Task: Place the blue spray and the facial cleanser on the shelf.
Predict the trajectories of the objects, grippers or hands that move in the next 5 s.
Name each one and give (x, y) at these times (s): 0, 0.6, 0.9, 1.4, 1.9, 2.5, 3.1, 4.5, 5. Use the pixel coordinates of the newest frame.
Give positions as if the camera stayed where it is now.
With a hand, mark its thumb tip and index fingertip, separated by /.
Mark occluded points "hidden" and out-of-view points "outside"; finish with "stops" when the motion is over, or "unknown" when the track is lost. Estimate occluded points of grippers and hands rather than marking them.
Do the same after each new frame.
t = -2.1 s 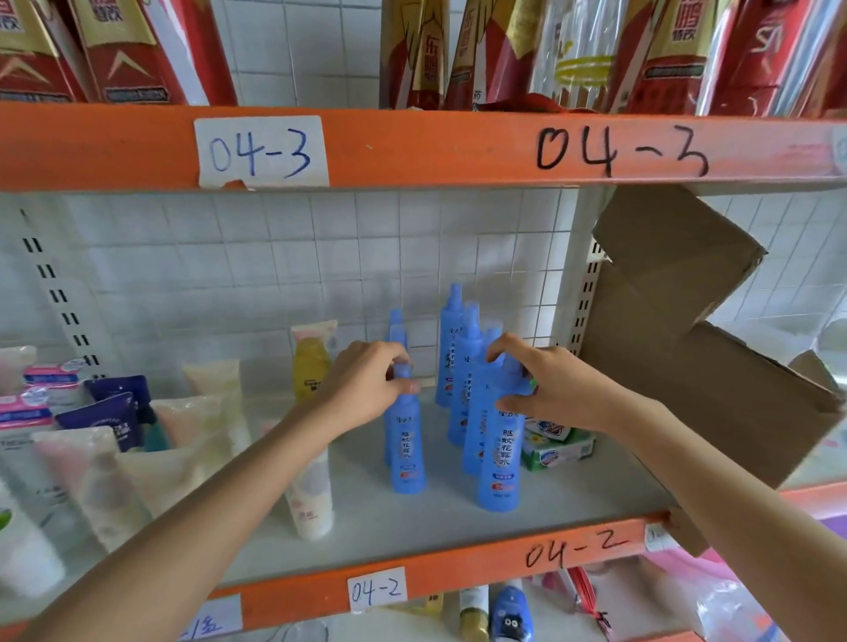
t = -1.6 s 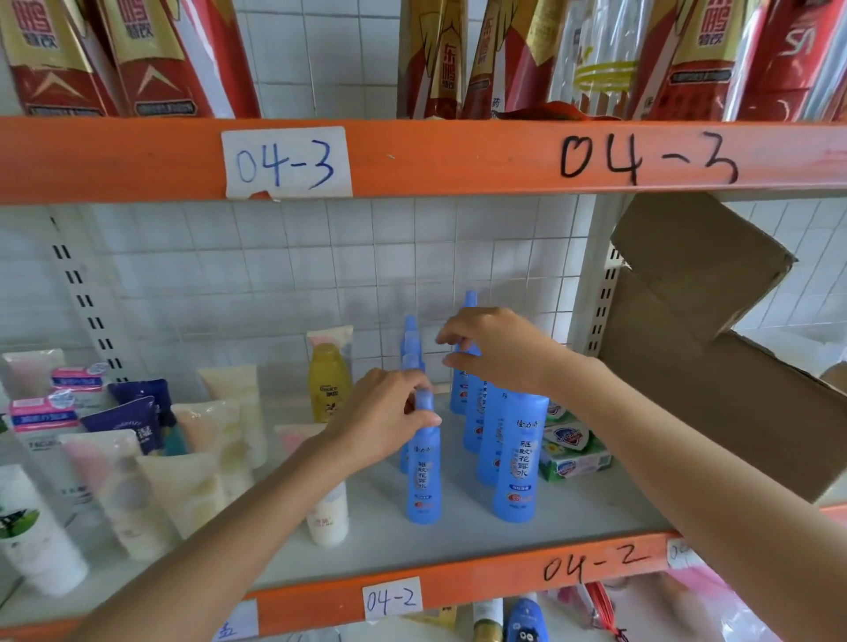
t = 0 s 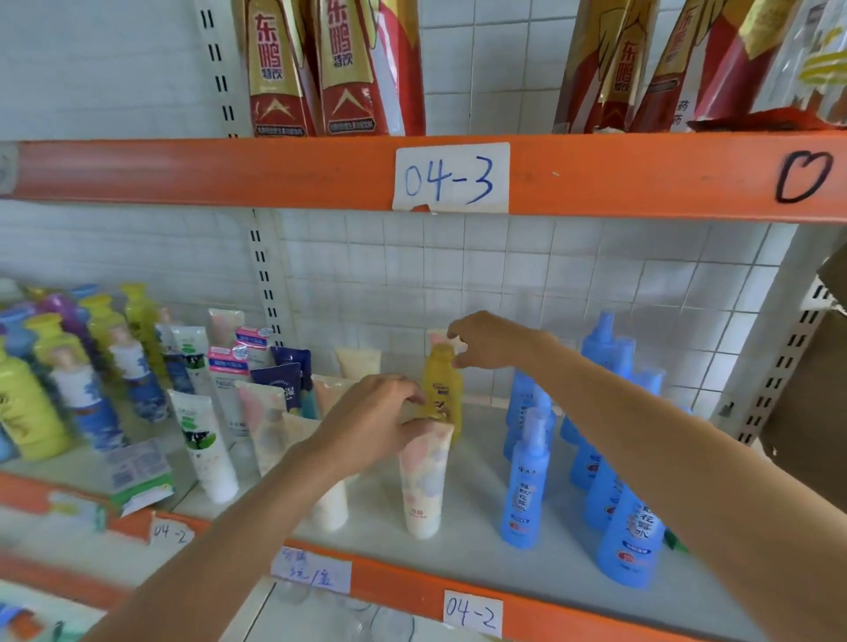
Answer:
yellow shampoo bottle: (442, 388) (429, 375) (386, 338) (230, 343) (310, 347) (433, 363) (450, 382) (132, 447) (133, 439)
pink patterned cleanser tube: (263, 424) (263, 424) (263, 424) (204, 447) (85, 361) (392, 375) (426, 392) (397, 395) (397, 395)
white and green cleanser tube: (204, 446) (204, 446) (204, 446) (204, 446) (204, 446) (204, 446) (204, 446) (132, 402) (125, 386)
left hand: (439, 417)/(432, 395) (367, 401)/(367, 387) (264, 403)/(266, 389) (253, 393)/(260, 385) (194, 302)/(178, 315) (411, 330)/(412, 339) (432, 365)/(429, 373) (149, 394)/(133, 384) (143, 368)/(151, 350)
right hand: (451, 362)/(450, 337) (432, 364)/(442, 352) (392, 331)/(407, 293) (298, 335)/(324, 294) (378, 338)/(403, 298) (471, 350)/(497, 316) (475, 368)/(499, 338) (198, 433)/(217, 409) (185, 433)/(210, 395)

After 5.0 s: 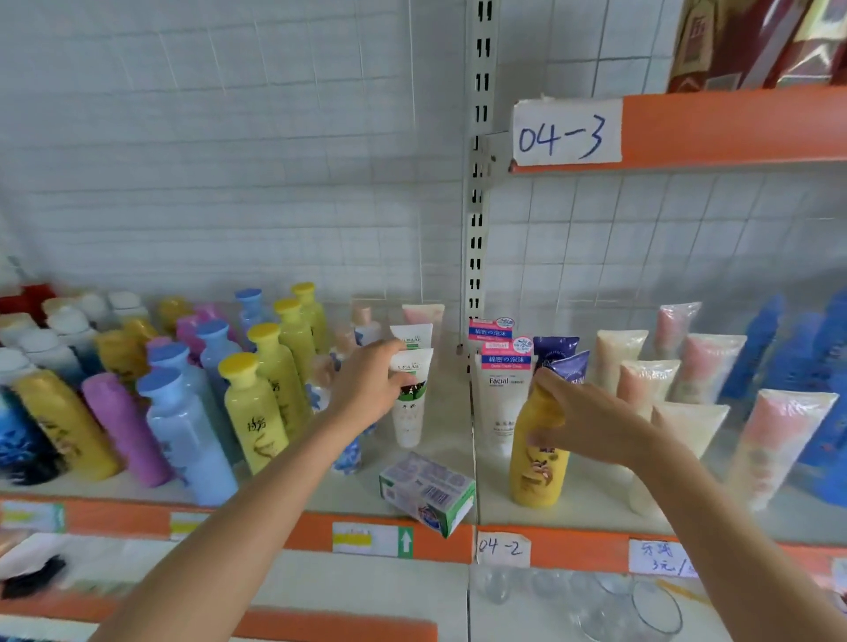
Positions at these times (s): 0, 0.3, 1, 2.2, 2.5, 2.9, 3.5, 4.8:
yellow shampoo bottle: (540, 447) (539, 447) (535, 449) (33, 266) outside (51, 359) (80, 379) (82, 365)
left hand: (414, 373)/(409, 353) (407, 382)/(406, 362) (405, 378)/(412, 356) (104, 280)/(94, 255) outside (26, 379)/(31, 381) (34, 374)/(33, 379) (389, 328)/(398, 322)
right hand: (522, 436)/(529, 393) (520, 436)/(528, 392) (511, 436)/(516, 390) (25, 218)/(51, 165) outside/(21, 203) (42, 350)/(59, 317) (73, 364)/(89, 362) (439, 325)/(429, 321)

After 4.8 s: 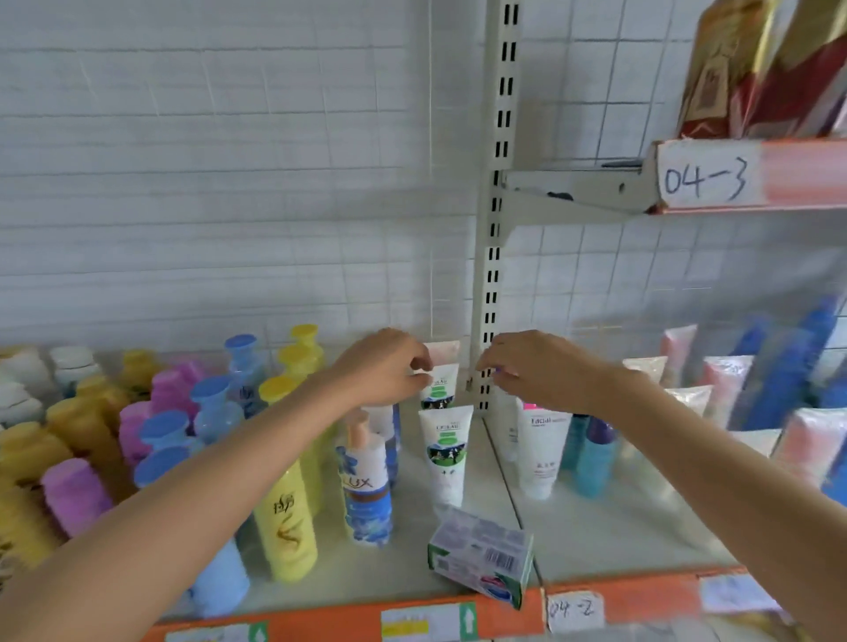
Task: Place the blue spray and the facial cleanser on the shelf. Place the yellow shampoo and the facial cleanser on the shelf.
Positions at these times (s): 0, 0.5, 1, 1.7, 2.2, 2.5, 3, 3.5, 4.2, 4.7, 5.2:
pink patterned cleanser tube: (443, 355) (442, 355) (443, 308) (566, 460) (572, 493) (669, 482) outside outside outside outside (809, 455)
pink patterned cleanser tube: (813, 450) (813, 450) (813, 450) (813, 450) (813, 450) (813, 450) (813, 450) (813, 450) (807, 420) (806, 418) (765, 400)
green and white soap box: (480, 556) (480, 556) (480, 556) (480, 556) (501, 557) (558, 534) outside (820, 568) (832, 560) (839, 558) outside
left hand: (429, 373)/(433, 365) (434, 353)/(429, 349) (416, 264)/(416, 270) (505, 479)/(510, 437) (500, 588)/(510, 512) (601, 582)/(552, 499) outside/(839, 588) outside/(804, 539) outside/(809, 528) outside/(814, 525) outside/(818, 519)
right hand: (489, 367)/(471, 363) (510, 384)/(492, 379) (492, 329)/(489, 293) (559, 450)/(575, 439) (559, 507)/(576, 480) (662, 506)/(670, 467) outside outside (834, 496)/(831, 468) (825, 530)/(842, 472) (794, 511)/(772, 454)

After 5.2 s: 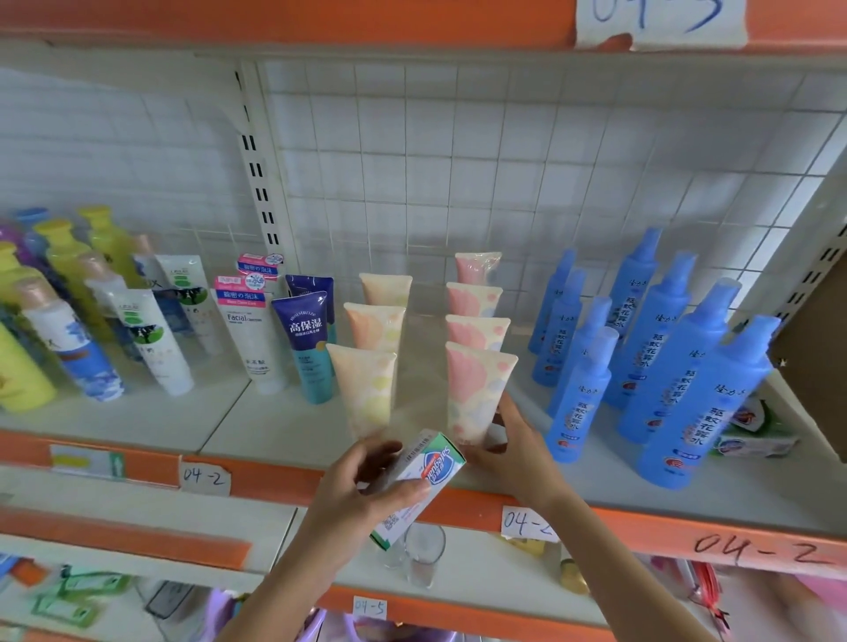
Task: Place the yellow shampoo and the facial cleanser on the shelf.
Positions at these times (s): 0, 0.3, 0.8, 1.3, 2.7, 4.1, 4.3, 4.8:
green and white soap box: (417, 486) (456, 500) (665, 566) outside (791, 478) (822, 492) stops
left hand: (427, 494)/(413, 447) (466, 509)/(446, 460) (611, 499)/(638, 552) (834, 592)/(772, 569) (690, 519)/(673, 506) (693, 518)/(662, 507) (693, 518)/(658, 507) (699, 517)/(666, 507)
right hand: (454, 444)/(471, 391) (503, 477)/(501, 431) (661, 549)/(651, 506) outside (704, 436)/(708, 392) (680, 385)/(726, 360) (681, 389)/(731, 362) (659, 366)/(696, 346)

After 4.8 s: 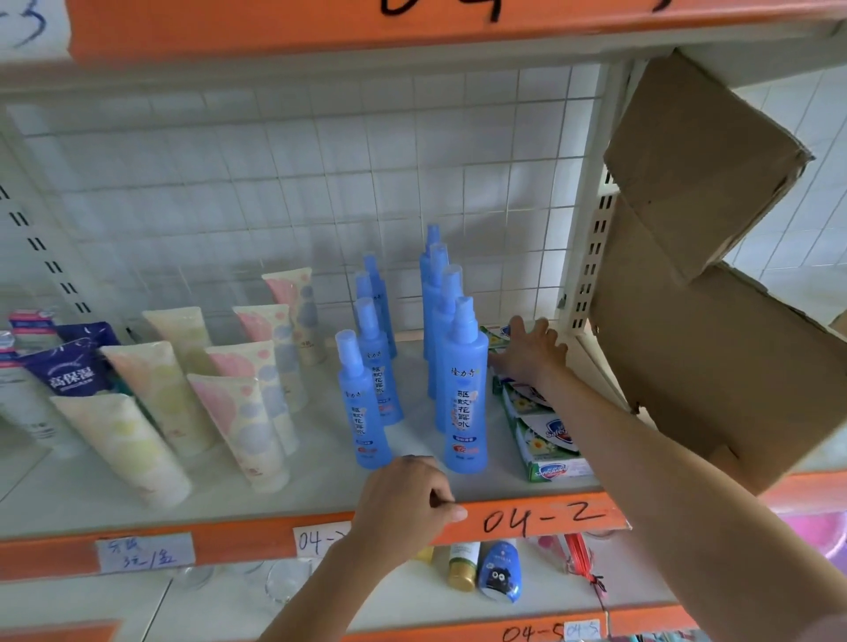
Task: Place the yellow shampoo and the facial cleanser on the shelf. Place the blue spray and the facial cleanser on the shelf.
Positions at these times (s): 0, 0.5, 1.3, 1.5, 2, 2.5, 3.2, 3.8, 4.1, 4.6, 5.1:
small blue spray bottle: (361, 405) (361, 405) (361, 405) (361, 405) (361, 405) (361, 405) (361, 405) (360, 417) (369, 421) (353, 415) (353, 415)
small blue spray bottle: (379, 364) (379, 364) (379, 364) (379, 364) (379, 364) (379, 364) (379, 364) (357, 344) (354, 355) (350, 370) (350, 370)
left hand: (475, 499)/(455, 494) (475, 498)/(453, 494) (461, 435)/(449, 420) (456, 436)/(449, 428) (429, 365)/(445, 382) (401, 249)/(451, 275) (365, 346)/(354, 321) (372, 382)/(347, 379) (379, 378)/(358, 370) (258, 347)/(264, 343) (247, 324)/(255, 318)
right hand: (474, 354)/(514, 328) (482, 351)/(524, 332) (465, 440)/(465, 404) (462, 442)/(462, 406) (488, 376)/(475, 359) (456, 295)/(453, 284) (419, 256)/(413, 236) (370, 327)/(370, 323) (368, 326)/(364, 328) (267, 304)/(267, 297) (254, 351)/(276, 351)

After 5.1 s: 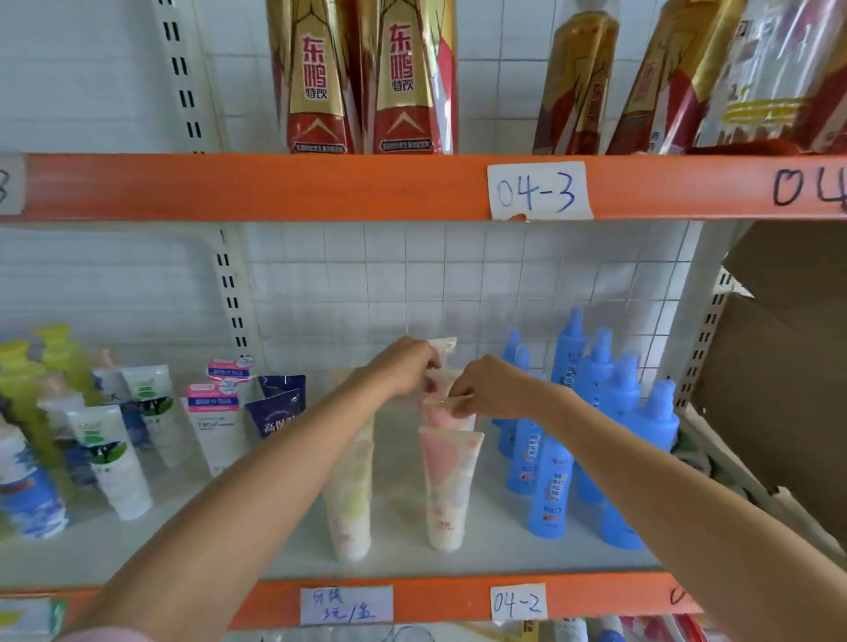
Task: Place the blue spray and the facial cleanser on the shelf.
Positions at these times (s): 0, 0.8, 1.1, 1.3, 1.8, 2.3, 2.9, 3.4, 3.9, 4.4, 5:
white facial cleanser tube with pink top: (218, 426) (218, 426) (218, 426) (218, 426) (218, 426) (218, 426) (194, 478) stops
purple and teal cleanser tube: (275, 417) (275, 417) (275, 417) (275, 417) (275, 417) (275, 417) (237, 472) (218, 463) stops
white facial cleanser tube with pink top: (232, 377) (232, 377) (232, 377) (232, 377) (232, 377) (232, 377) (232, 377) (222, 394) (237, 397) (215, 400) (182, 395)
purple and teal cleanser tube: (282, 388) (282, 388) (282, 388) (282, 388) (282, 388) (282, 388) (282, 388) (266, 410) (283, 412) (273, 410) (232, 402)
left hand: (430, 384)/(431, 379) (421, 383)/(424, 386) (392, 366)/(395, 356) (361, 357)/(365, 348) (349, 383)/(355, 373) (246, 353)/(253, 349) (205, 453)/(171, 443) (215, 395)/(204, 405) (229, 404)/(216, 400) (219, 409)/(222, 403) (121, 391)/(100, 390)
right hand: (454, 409)/(463, 410) (444, 451)/(437, 431) (445, 449)/(436, 430) (393, 422)/(382, 400) (342, 459)/(345, 435) (267, 395)/(272, 372) (255, 453)/(272, 433) (229, 394)/(266, 392) (269, 408)/(279, 403) (256, 402)/(266, 382) (74, 429)/(91, 416)

